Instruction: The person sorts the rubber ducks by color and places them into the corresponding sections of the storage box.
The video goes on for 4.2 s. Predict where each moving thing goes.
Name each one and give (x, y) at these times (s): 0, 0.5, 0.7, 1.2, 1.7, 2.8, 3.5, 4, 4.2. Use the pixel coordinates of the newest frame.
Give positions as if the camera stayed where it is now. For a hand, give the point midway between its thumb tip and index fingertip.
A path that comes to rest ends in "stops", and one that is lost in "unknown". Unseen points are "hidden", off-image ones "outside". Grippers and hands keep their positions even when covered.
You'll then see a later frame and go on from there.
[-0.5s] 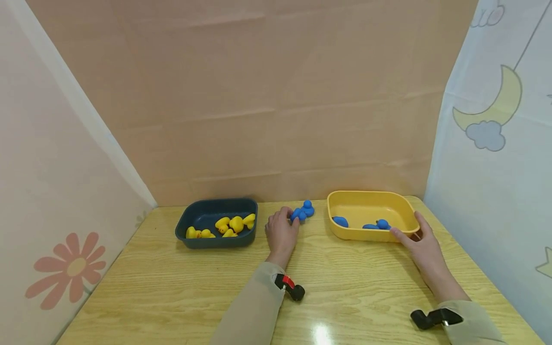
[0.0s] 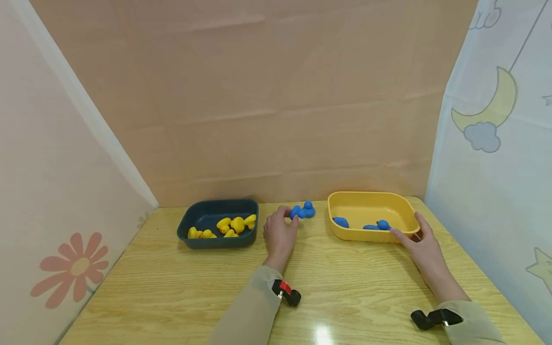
blue rubber duck: (297, 213) (314, 203) (324, 201) (348, 210) (351, 221) stops
left hand: (299, 215) (317, 206) (327, 205) (351, 212) (353, 211) (314, 201) (315, 208) (315, 211) (316, 213)

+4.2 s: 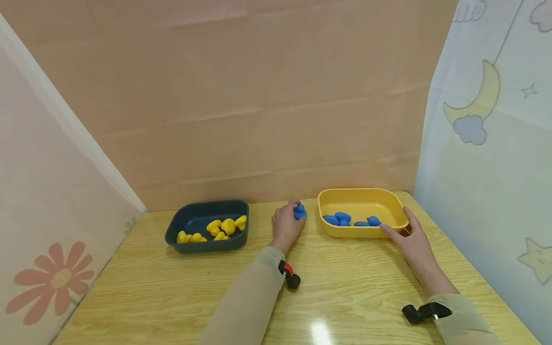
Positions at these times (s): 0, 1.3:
blue rubber duck: (299, 212) (317, 205)
left hand: (307, 211) (324, 204)

